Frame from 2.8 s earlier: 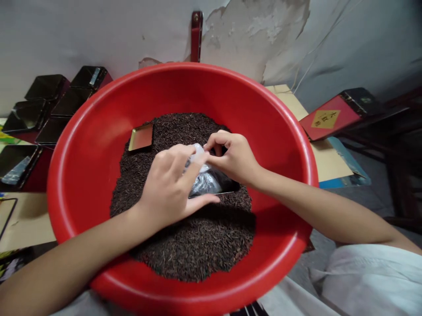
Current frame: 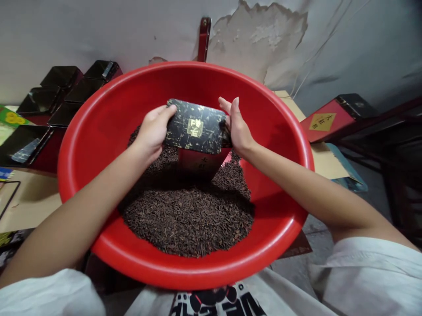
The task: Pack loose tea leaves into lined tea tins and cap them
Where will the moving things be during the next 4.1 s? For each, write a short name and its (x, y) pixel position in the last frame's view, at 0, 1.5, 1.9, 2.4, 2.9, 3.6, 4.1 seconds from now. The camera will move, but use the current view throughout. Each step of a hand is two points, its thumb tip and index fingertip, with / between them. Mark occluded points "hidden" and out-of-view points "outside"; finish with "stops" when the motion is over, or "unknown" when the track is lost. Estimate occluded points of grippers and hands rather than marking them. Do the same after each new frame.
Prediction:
red rectangular tea tin: (201, 159) (203, 154) (206, 163) (207, 159) (209, 157) (208, 165) hidden
black and gold tin lid: (195, 127) (202, 141) (207, 155) (206, 148) (205, 137) (207, 152) hidden
left hand: (174, 106)/(177, 113) (184, 129)/(187, 126) (190, 136)/(192, 135) (188, 126)/(192, 127) (206, 161)/(211, 132) (202, 168)/(216, 134) unknown
right hand: (214, 113)/(207, 97) (210, 120)/(211, 128) (210, 133)/(211, 142) (206, 123)/(207, 131) (197, 137)/(194, 125) (214, 170)/(205, 117) unknown

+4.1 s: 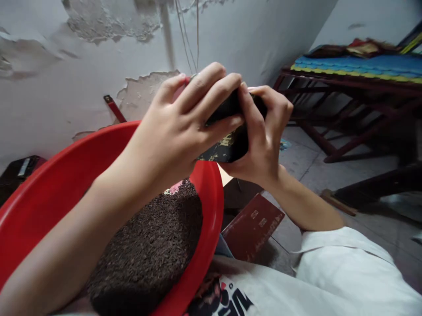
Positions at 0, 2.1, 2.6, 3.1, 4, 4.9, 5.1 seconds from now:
red rectangular tea tin: (221, 123) (222, 130) (221, 124) (226, 129) (206, 143) hidden hidden
black and gold tin lid: (228, 132) (225, 117) (225, 112) (226, 112) (206, 132) hidden hidden
left hand: (208, 139)/(240, 121) (233, 130)/(233, 119) (225, 127)/(231, 115) (233, 127)/(235, 110) (52, 255)/(63, 247) outside outside

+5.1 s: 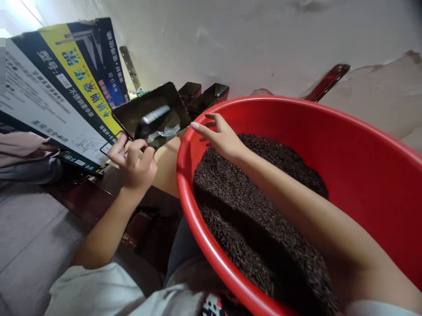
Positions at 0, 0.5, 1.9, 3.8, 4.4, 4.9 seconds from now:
red rectangular tea tin: (152, 117) (205, 130) (307, 156) (319, 159) (308, 159) (304, 157)
black and gold tin lid: hidden (197, 140) outside (259, 143) stops
clear plastic liner bag: (162, 133) hidden hidden (298, 174) (287, 181) (304, 169)
left hand: (147, 151)/(153, 156) (178, 166)/(189, 175) (390, 111)/(356, 105) (300, 156)/(312, 153) (279, 160)/(287, 160) (296, 168)/(287, 158)
right hand: (192, 123)/(203, 115) (225, 142)/(226, 148) (306, 174)/(301, 168) (304, 158)/(302, 169) (297, 178)/(291, 173) (343, 156)/(326, 155)

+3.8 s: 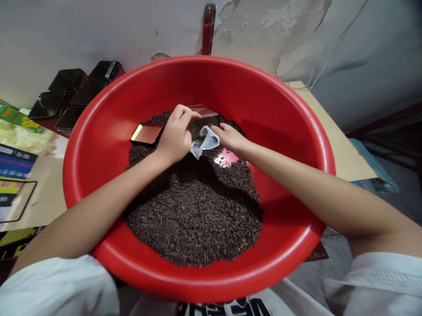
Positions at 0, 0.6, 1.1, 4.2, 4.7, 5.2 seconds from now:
red rectangular tea tin: (202, 125) (199, 127) (195, 126) (199, 137) (191, 124) (188, 122)
clear plastic liner bag: (205, 141) (202, 152) (206, 135) (215, 137) (205, 123) (196, 120)
left hand: (192, 127)/(202, 119) (188, 135)/(196, 131) (201, 137)/(194, 130) (184, 148)/(188, 115) (181, 132)/(177, 105) (172, 126)/(170, 108)
right hand: (206, 124)/(210, 134) (206, 145)/(203, 142) (218, 113)/(213, 116) unknown

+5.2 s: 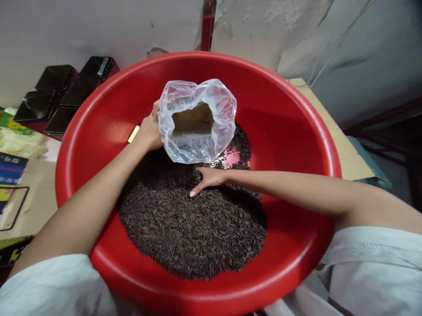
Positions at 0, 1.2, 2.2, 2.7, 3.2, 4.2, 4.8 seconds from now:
red rectangular tea tin: (189, 123) (193, 130) (183, 118) (177, 106) (183, 114) (194, 128) (189, 131)
clear plastic liner bag: (197, 121) (207, 132) (195, 106) (163, 64) (180, 87) (208, 126) (206, 127)
handful of dark tea leaves: hidden (195, 189) hidden hidden hidden (204, 184) (196, 106)
left hand: (172, 128)/(170, 108) (179, 137)/(179, 106) (179, 133)/(165, 98) (174, 120)/(161, 102) unknown
right hand: (189, 195)/(188, 180) (186, 215)/(185, 199) (186, 205)/(187, 190) (201, 172)/(213, 164) (200, 206)/(195, 191) (194, 209)/(192, 195) (185, 128)/(191, 103)

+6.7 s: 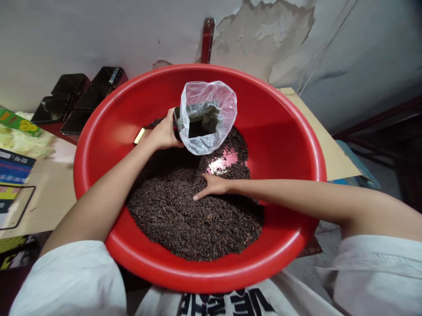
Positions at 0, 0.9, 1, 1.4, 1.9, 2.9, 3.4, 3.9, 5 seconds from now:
red rectangular tea tin: (195, 125) (196, 131) (196, 132) (194, 134) (195, 129) (197, 127) (196, 127) (195, 127) (201, 138)
clear plastic liner bag: (207, 117) (209, 129) (209, 128) (209, 133) (208, 120) (206, 108) (206, 111) (207, 114) (216, 137)
handful of dark tea leaves: hidden (204, 173) (208, 168) (211, 114) hidden hidden hidden hidden (193, 189)
right hand: (193, 200)/(196, 180) (198, 189)/(196, 181) (199, 183)/(197, 175) (192, 125)/(196, 120) (195, 165)/(194, 154) (221, 108)/(226, 113) (191, 180)/(192, 185) (198, 170)/(206, 155) (184, 198)/(187, 196)

